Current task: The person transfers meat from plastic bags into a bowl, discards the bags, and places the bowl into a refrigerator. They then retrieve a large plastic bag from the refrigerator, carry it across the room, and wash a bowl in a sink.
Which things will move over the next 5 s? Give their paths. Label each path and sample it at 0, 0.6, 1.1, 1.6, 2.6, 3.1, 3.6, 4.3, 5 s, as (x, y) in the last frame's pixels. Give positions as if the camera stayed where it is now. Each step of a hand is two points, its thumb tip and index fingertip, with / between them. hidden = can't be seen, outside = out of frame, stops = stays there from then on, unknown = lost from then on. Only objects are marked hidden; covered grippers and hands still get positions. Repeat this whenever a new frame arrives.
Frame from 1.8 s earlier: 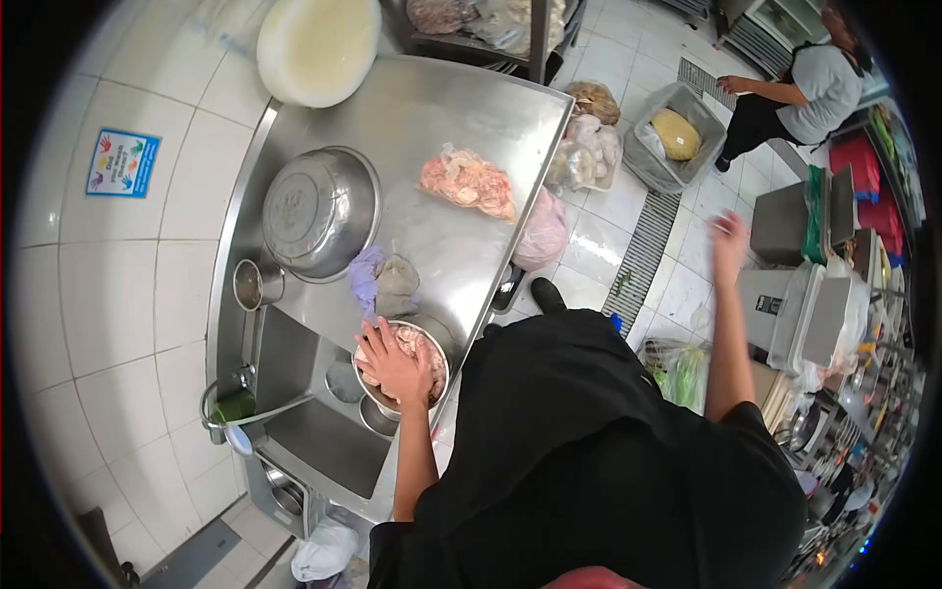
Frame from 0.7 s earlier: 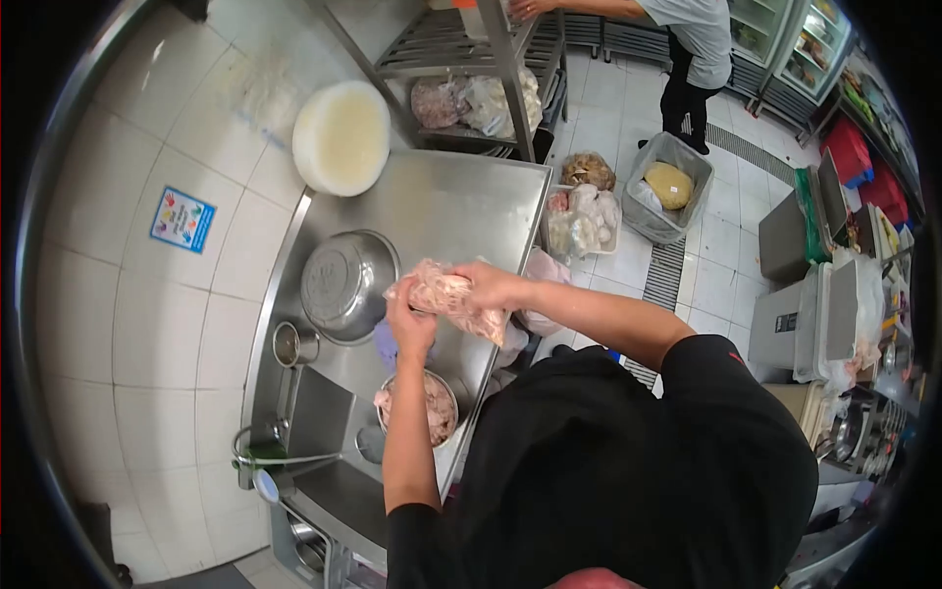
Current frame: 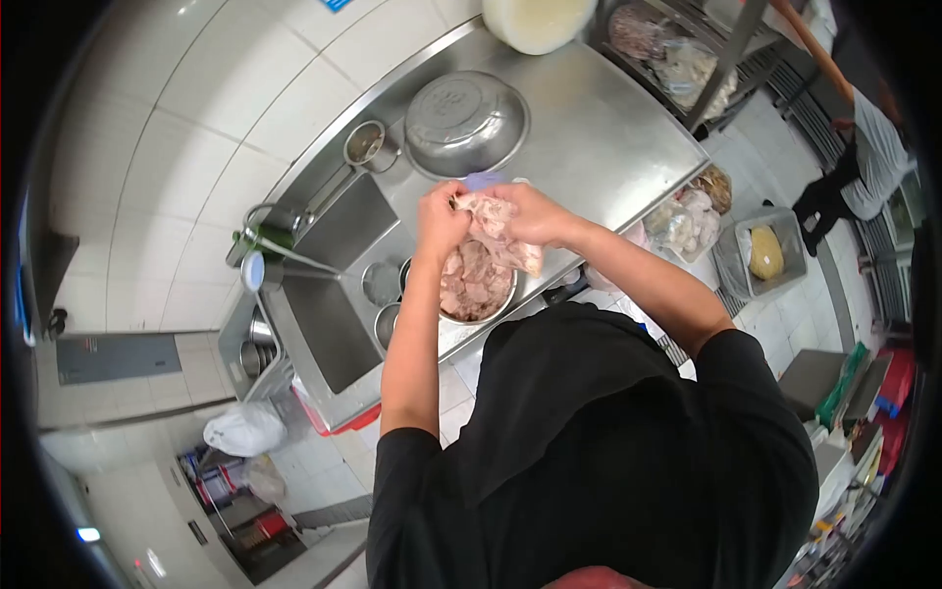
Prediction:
small clear plastic meat bag: (496, 228) (461, 247) (439, 227) (427, 247) (446, 264) (441, 233) (451, 267) (448, 239) (450, 222)
left hand: (463, 208)/(467, 192) (423, 251)/(423, 237) (398, 230)/(389, 224) (400, 251)/(406, 244) (443, 268)/(429, 255) (414, 211)/(432, 201) (440, 261)/(440, 246) (421, 198)/(437, 205) (459, 266)/(425, 221)
right hand: (503, 229)/(477, 200) (492, 245)/(476, 220) (482, 209)/(472, 200) (438, 215)/(426, 215) (447, 260)/(448, 245) (443, 214)/(448, 218) (464, 270)/(454, 244) (439, 247)/(460, 238) (473, 192)/(457, 186)

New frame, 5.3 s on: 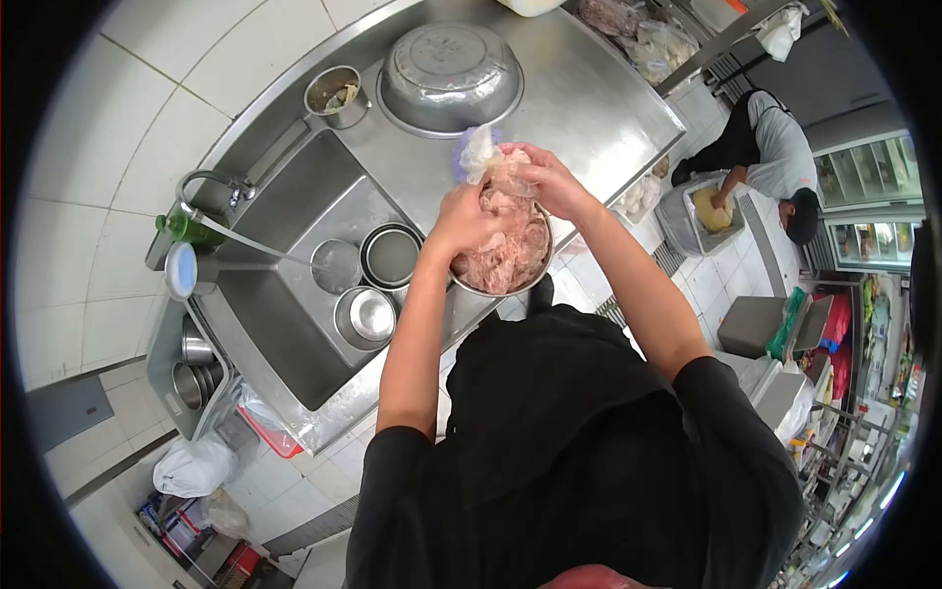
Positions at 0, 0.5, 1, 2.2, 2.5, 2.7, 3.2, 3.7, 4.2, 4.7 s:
small clear plastic meat bag: (497, 174) (510, 141) (504, 153) (769, 319) hidden hidden hidden hidden hidden hidden
left hand: (515, 222)/(495, 172) (498, 169)/(502, 155) (482, 174)/(494, 161) (526, 227)/(515, 182) (533, 233)/(524, 188) (524, 249)/(501, 189) (519, 251)/(463, 220) (520, 247)/(461, 223) (240, 225)/(244, 221) (232, 231)/(240, 214)
right hand: (516, 162)/(497, 151) (520, 163)/(504, 127) (511, 132)/(496, 121) (782, 334)/(783, 319) (810, 352)/(805, 345) (704, 205)/(699, 187) (490, 241)/(464, 213) (489, 243)/(464, 212) (353, 202)/(341, 178) (239, 224)/(248, 217)

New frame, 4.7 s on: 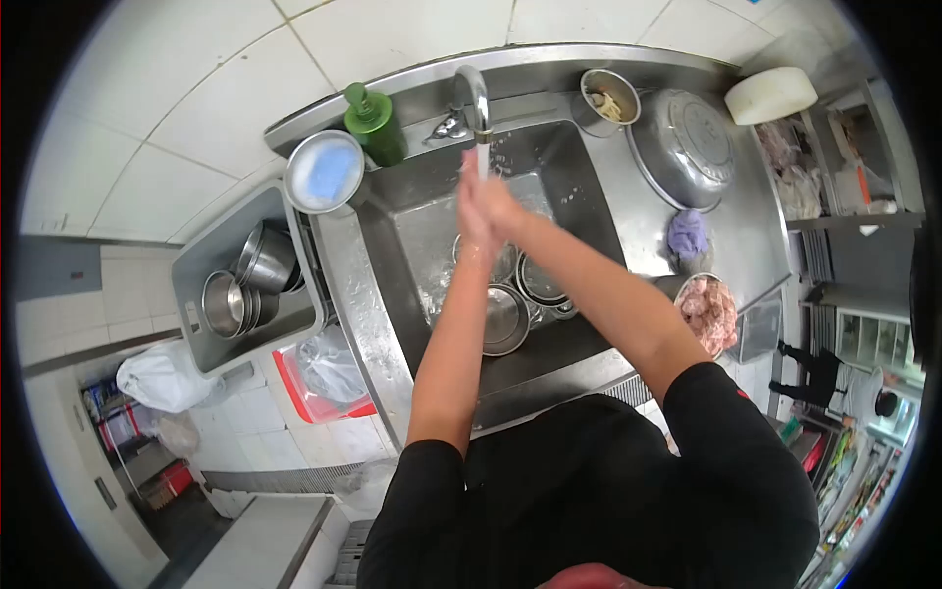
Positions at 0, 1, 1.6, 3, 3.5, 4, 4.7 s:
steel bowl of raw meat: (702, 315) (698, 319) (696, 339) (806, 462) (821, 458) (843, 427) (851, 403)
left hand: (464, 171)/(479, 157) (518, 174)/(522, 167) (701, 321)/(696, 313) (722, 368)/(717, 368) (837, 345)/(837, 345) (802, 356)/(799, 354) (843, 315)/(841, 312)
right hand: (465, 166)/(463, 161) (699, 358)/(700, 354) (714, 375)/(708, 345) (797, 475)/(792, 468) (815, 469)/(809, 463) (838, 439)/(834, 431) (848, 414)/(843, 407)

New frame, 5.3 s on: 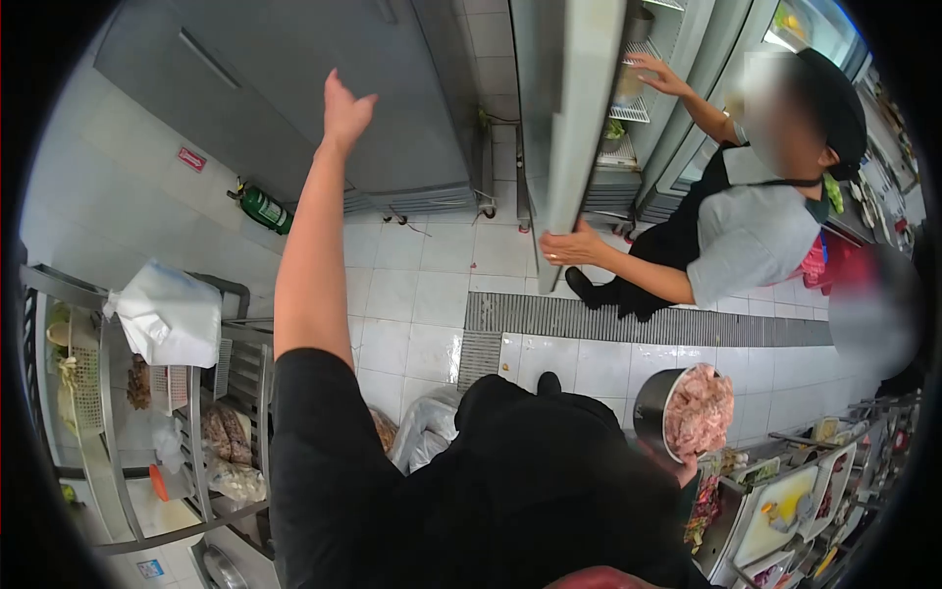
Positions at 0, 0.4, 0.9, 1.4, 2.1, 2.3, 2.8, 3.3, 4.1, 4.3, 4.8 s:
steel bowl of raw meat: (687, 414) (684, 416) (570, 285) (406, 93) (381, 25) (377, 27) (387, 27) stops
grey refrigerator door: (375, 103) (379, 62) (270, 58) (192, 136) (211, 180) (217, 184) (224, 178) (261, 185) stops
large white plastic bag of meat with blue print: hidden hidden (423, 138) (423, 138) (423, 138) (423, 138) (423, 138) (434, 139) (392, 190) (372, 213) (357, 219)
translucent plastic bag of pink meat: hidden hidden hidden hidden hidden hidden hidden hidden (391, 143) (373, 150) (323, 171)
left hand: (372, 92)/(341, 70) (392, 6)/outside (286, 80)/(269, 74) (174, 217)/(165, 220) (163, 284)/(160, 283) (160, 269)/(159, 273) (177, 239)/(178, 262) (252, 256)/(246, 264) (410, 208)/(375, 206) (395, 215)/(354, 223) (363, 251)/(355, 250)
right hand: (687, 453)/(686, 422) (671, 456)/(680, 441) (576, 333)/(585, 313) (425, 105)/(422, 104) (385, 17)/(393, 27) (379, 24)/(388, 30) (399, 42)/(410, 44) (440, 151)/(434, 145) (402, 155)/(395, 149) (378, 186)/(369, 184) (344, 181)/(335, 181)

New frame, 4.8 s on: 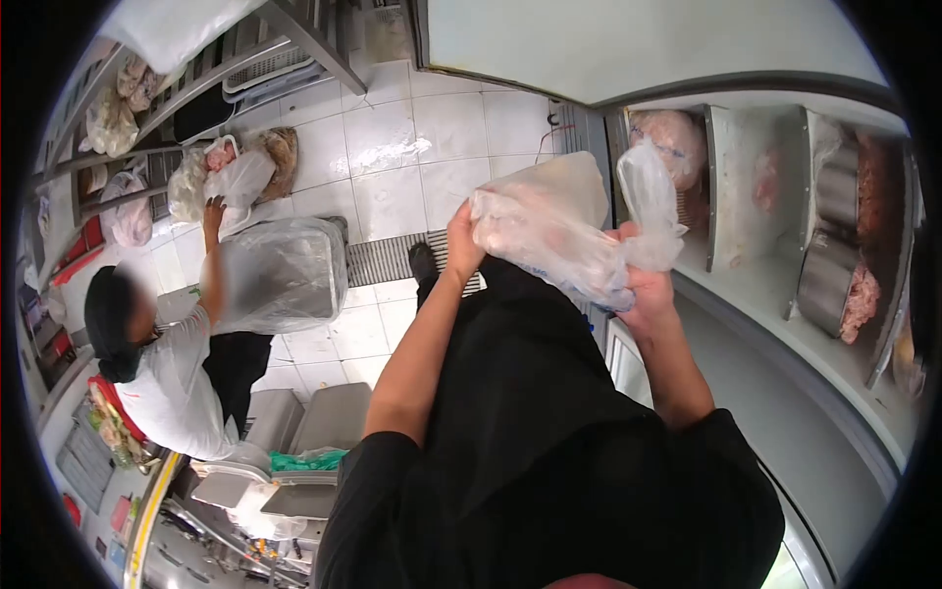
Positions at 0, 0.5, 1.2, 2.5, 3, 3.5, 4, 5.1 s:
large white plastic bag of meat with blue print: (542, 228) (549, 171) (517, 204) (692, 219) (535, 184) (435, 203) (510, 250) (413, 273)
translucent plastic bag of pink meat: (648, 199) (762, 168) (750, 179) (759, 261) (725, 281) (691, 224) (664, 228) (664, 228)
left hand: (487, 217)/(488, 198) (498, 115)/(519, 112) (372, 175)/(389, 159) (633, 155)/(644, 160) (477, 147)/(488, 154) (342, 198)/(362, 200) (446, 261)/(472, 244) (319, 277)/(330, 249)
right hand: (616, 275)/(621, 232) (739, 201)/(733, 177) (689, 226)/(677, 196) (758, 288)/(760, 282) (749, 305)/(753, 292) (702, 251)/(706, 235) (539, 245)/(494, 239) (445, 292)/(453, 232)

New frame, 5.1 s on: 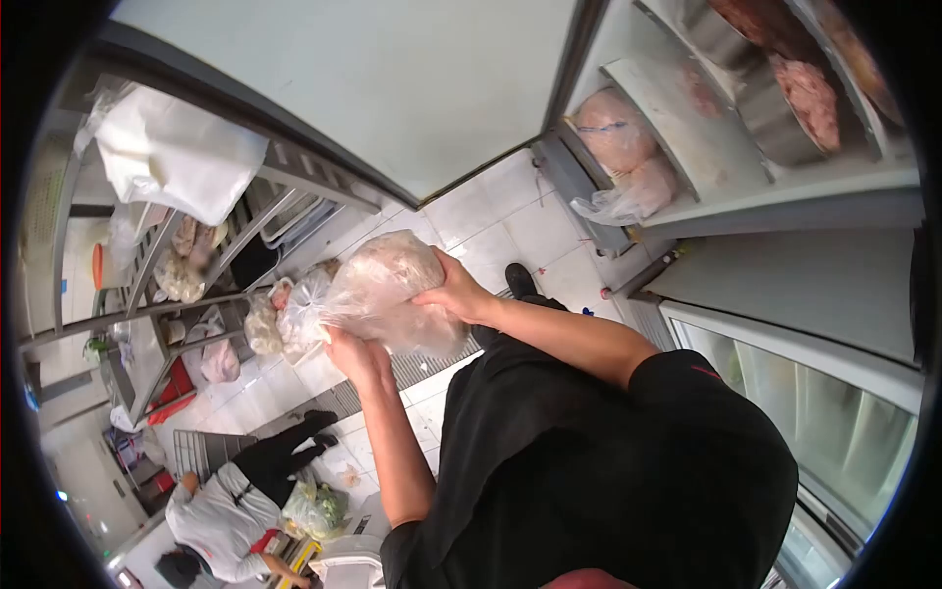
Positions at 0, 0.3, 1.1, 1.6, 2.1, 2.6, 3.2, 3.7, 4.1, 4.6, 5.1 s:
grey refrigerator door: (397, 81) (397, 81) (423, 62) (422, 90) hidden hidden hidden hidden hidden hidden hidden
large white plastic bag of meat with blue print: (390, 292) (385, 318) (358, 518) (318, 536) (290, 543) (179, 478) (143, 338) (123, 348) stops
small steel bowl: hidden hidden hidden hidden hidden hidden (101, 398) (127, 366) (122, 367) (120, 368) (96, 368)
left hand: (329, 308)/(336, 293) (314, 347)/(317, 321) (325, 550)/(320, 545) (305, 572)/(303, 565) (276, 572)/(276, 567) (167, 481)/(167, 477) (121, 407)/(115, 398) (143, 374)/(144, 369) (142, 374)/(144, 372) (136, 363)/(136, 361) (115, 371)/(114, 373)
right hand: (418, 298)/(410, 258) (445, 325)/(410, 291) (337, 238)/(344, 242) (408, 296)/(415, 289) (186, 405)/(183, 403) (163, 469)/(156, 466) (133, 352)/(128, 344) (112, 366)/(108, 358) (106, 349)/(99, 339) (96, 360)/(95, 360) (94, 370)/(89, 366)

